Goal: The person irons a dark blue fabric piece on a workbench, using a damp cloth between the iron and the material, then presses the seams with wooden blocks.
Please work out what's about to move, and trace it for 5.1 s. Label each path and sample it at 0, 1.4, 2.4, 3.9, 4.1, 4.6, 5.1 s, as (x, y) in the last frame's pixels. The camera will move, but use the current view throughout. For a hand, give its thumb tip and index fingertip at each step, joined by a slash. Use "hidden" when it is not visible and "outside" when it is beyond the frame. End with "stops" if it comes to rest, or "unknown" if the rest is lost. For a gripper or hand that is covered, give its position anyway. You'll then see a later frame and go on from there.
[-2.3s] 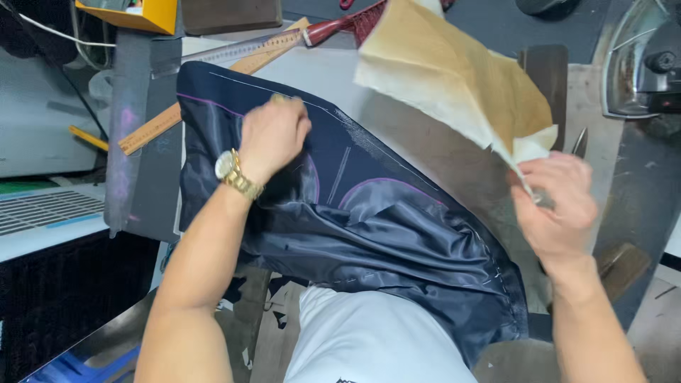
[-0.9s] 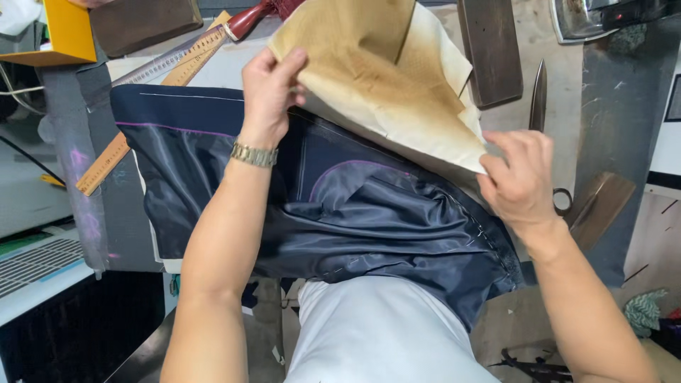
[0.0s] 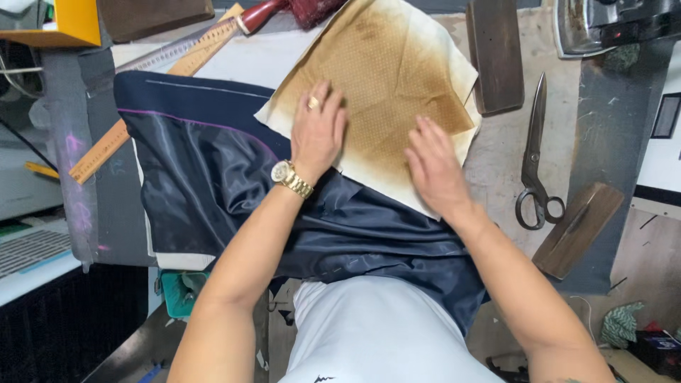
scorched beige pressing cloth: (378, 101) (378, 128) stops
steam iron with black handle: (601, 23) (594, 6) (298, 157) (294, 170) (301, 164) (297, 166) (298, 154)
dark wooden pressing block: (496, 53) (346, 162) (125, 222) stops
left hand: (343, 109)/(343, 90) (342, 195)/(335, 159) (267, 123)/(245, 110) (146, 234)/(129, 222) (148, 235)/(130, 224) (151, 233)/(132, 224) (153, 231)/(134, 221)
right hand: (402, 152)/(404, 132) outside/(615, 4) (330, 145)/(358, 130) (295, 125)/(333, 125) (286, 115)/(325, 113) (296, 122)/(336, 119) (291, 112)/(325, 104)

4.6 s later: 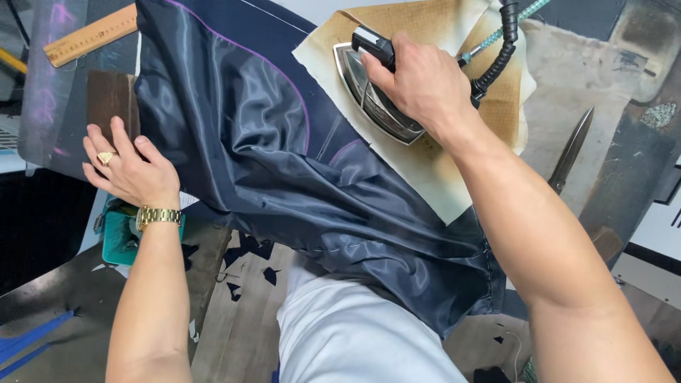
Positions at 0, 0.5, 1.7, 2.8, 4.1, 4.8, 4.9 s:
scorched beige pressing cloth: (426, 122) (426, 122) (426, 122) (432, 85) stops
steam iron with black handle: (385, 90) (379, 79) (398, 110) (413, 123) (385, 93) (388, 93) (381, 90)
left hand: (139, 140)/(119, 121) (142, 139)/(122, 118) (140, 138)/(119, 118) (313, 50)/(298, 57) (302, 53)/(279, 52) (248, 38)/(240, 24) (198, 50)/(187, 32)
right hand: (365, 57)/(406, 70) (361, 45)/(398, 50) (385, 87)/(427, 88) (399, 102)/(436, 105) (362, 61)/(397, 72) (360, 60)/(398, 71) (357, 56)/(395, 68)

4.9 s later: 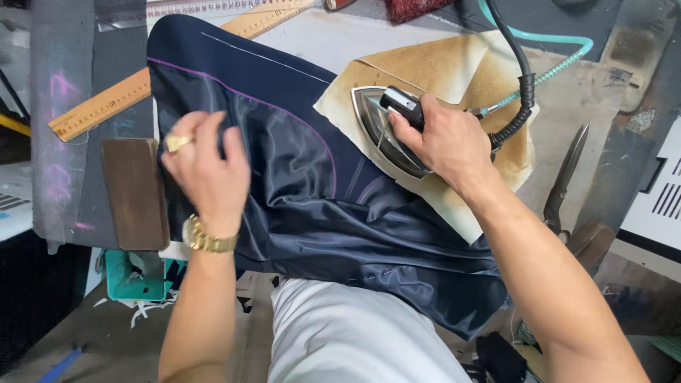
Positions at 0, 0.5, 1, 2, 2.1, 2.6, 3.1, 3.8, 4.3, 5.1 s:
steam iron with black handle: (399, 128) (401, 130) (413, 143) (403, 131) (402, 130) (403, 132) (403, 131) (413, 132) stops
large tailor's scissors: (560, 194) (560, 194) (560, 194) (560, 194) (560, 194) (560, 194) (560, 194) (555, 187) (591, 148) (603, 146)
left hand: (235, 128)/(225, 116) (168, 190)/(141, 175) (165, 188)/(137, 177) (166, 188)/(138, 175) (166, 188)/(138, 177) (164, 188)/(137, 176) (165, 188)/(137, 177) (177, 195)/(149, 178) (179, 195)/(148, 179) (166, 194)/(131, 173)
right hand: (392, 119)/(426, 123) (397, 120)/(429, 123) (411, 137)/(437, 139) (400, 125)/(430, 129) (399, 124)/(429, 127) (399, 124)/(428, 127) (398, 123)/(429, 126) (541, 229)/(553, 225) (583, 179)/(579, 177) (571, 177)/(597, 176)

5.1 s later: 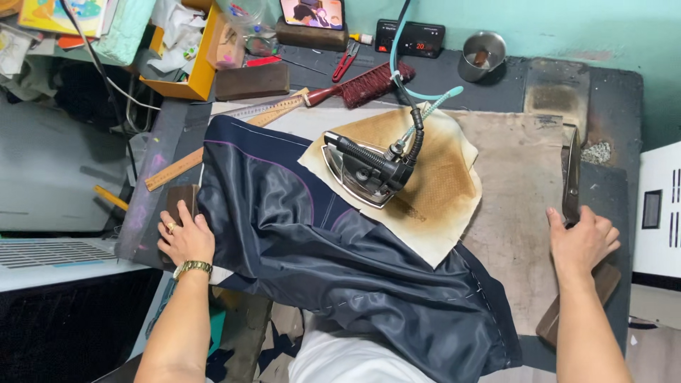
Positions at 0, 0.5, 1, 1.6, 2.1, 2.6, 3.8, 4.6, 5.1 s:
scorched beige pressing cloth: (410, 176) (410, 176) (410, 176) (410, 176) (410, 176) (410, 176) (410, 176) (410, 176) (408, 158)
dark wooden pressing block: (181, 213) (181, 213) (181, 213) (181, 213) (181, 213) (181, 213) (181, 213) (174, 199) (171, 200)
brown wooden pressing block: (580, 303) (580, 303) (580, 303) (580, 303) (580, 303) (588, 299) (606, 225) (603, 234) (603, 234)
large tailor's scissors: (571, 181) (557, 173) (239, 194) (200, 34) hidden hidden (171, 77) stops
left hand: (197, 217)/(181, 202) (247, 237)/(257, 234) (247, 198)/(255, 184) (196, 57)/(192, 43) (206, 100)/(200, 79) (213, 217)/(199, 208) (201, 216)/(181, 208) (193, 207)/(173, 192) (315, 157)/(305, 157)
right hand: (549, 211)/(580, 210) (535, 197)/(539, 217) (254, 261)/(259, 245) (453, 316)/(468, 316) (517, 323)/(531, 327) (572, 285)/(604, 287) (581, 218)/(605, 214) (336, 144)/(354, 135) (343, 151)/(371, 156)

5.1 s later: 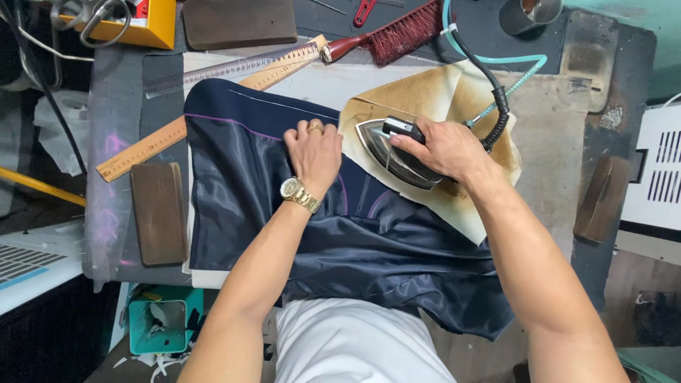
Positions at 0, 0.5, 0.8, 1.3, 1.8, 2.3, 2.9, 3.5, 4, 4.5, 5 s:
scorched beige pressing cloth: (442, 133) (446, 136) (444, 134) (444, 134) (444, 134) (444, 134) (460, 143) (470, 165) stops
steam iron with black handle: (402, 151) (408, 154) (406, 152) (399, 150) (406, 150) (531, 154) (579, 152) stops
dark wooden pressing block: (159, 213) (159, 213) (159, 213) (173, 201) (280, 134) (423, 146) (494, 178) (494, 178) (494, 178) hidden hidden
dark blue lined jacket piece: (346, 226) (346, 226) (346, 226) (346, 226) (346, 226) (346, 226) (346, 226) (333, 222) (357, 227) (351, 239) (347, 236)
left hand: (346, 140)/(333, 140) (350, 143)/(346, 147) (257, 154)/(254, 148) (191, 213)/(150, 206) (267, 166)/(250, 129) (388, 174)/(416, 152) (486, 227)/(478, 222) (481, 246)/(477, 222) (473, 239)/(469, 224) (500, 247)/(483, 241) (475, 216)/(474, 204)
right hand: (396, 141)/(423, 142) (403, 144)/(429, 144) (404, 143)/(429, 141) (392, 141)/(420, 138) (396, 144)/(422, 137) (548, 124)/(556, 144) (615, 129)/(624, 129) (507, 302)/(509, 293) (564, 272)/(554, 269) (493, 223)/(489, 215) (491, 222)/(490, 229)

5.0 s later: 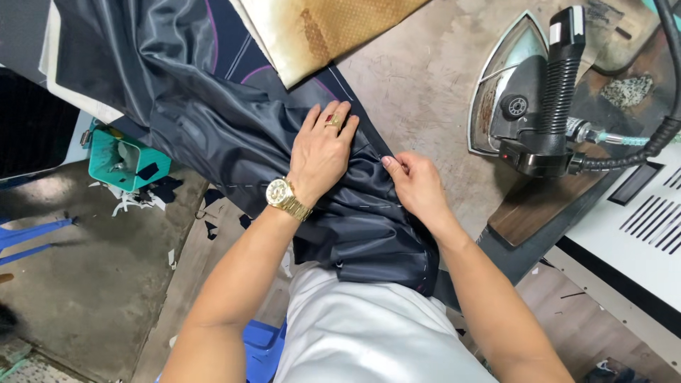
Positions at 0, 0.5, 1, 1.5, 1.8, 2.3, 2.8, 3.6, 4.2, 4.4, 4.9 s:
scorched beige pressing cloth: (314, 30) (314, 30) (314, 30) (314, 30) (314, 30) (314, 30) (314, 30) (314, 30) (314, 30) (314, 30) (336, 32)
dark blue lined jacket piece: (239, 117) (236, 113) (240, 117) (234, 113) (231, 116) (231, 112) (226, 117) (241, 115) stops
left hand: (350, 133)/(356, 117) (353, 119)/(352, 99) (355, 118)/(345, 90) (356, 121)/(346, 90) (352, 107)/(340, 78) (357, 104)/(337, 74) (369, 120)/(336, 75) (380, 161)/(379, 146) (384, 186)/(388, 164) (383, 185)/(388, 163) (300, 50)/(286, 30)
right hand: (386, 160)/(387, 170) (390, 166)/(401, 188) (392, 180)/(410, 204) (397, 177)/(408, 198) (397, 177)/(408, 201) (400, 186)/(417, 209) (399, 180)/(412, 202) (398, 173)/(411, 201) (394, 190)/(394, 183) (393, 198)/(389, 182) (392, 203)/(390, 188)

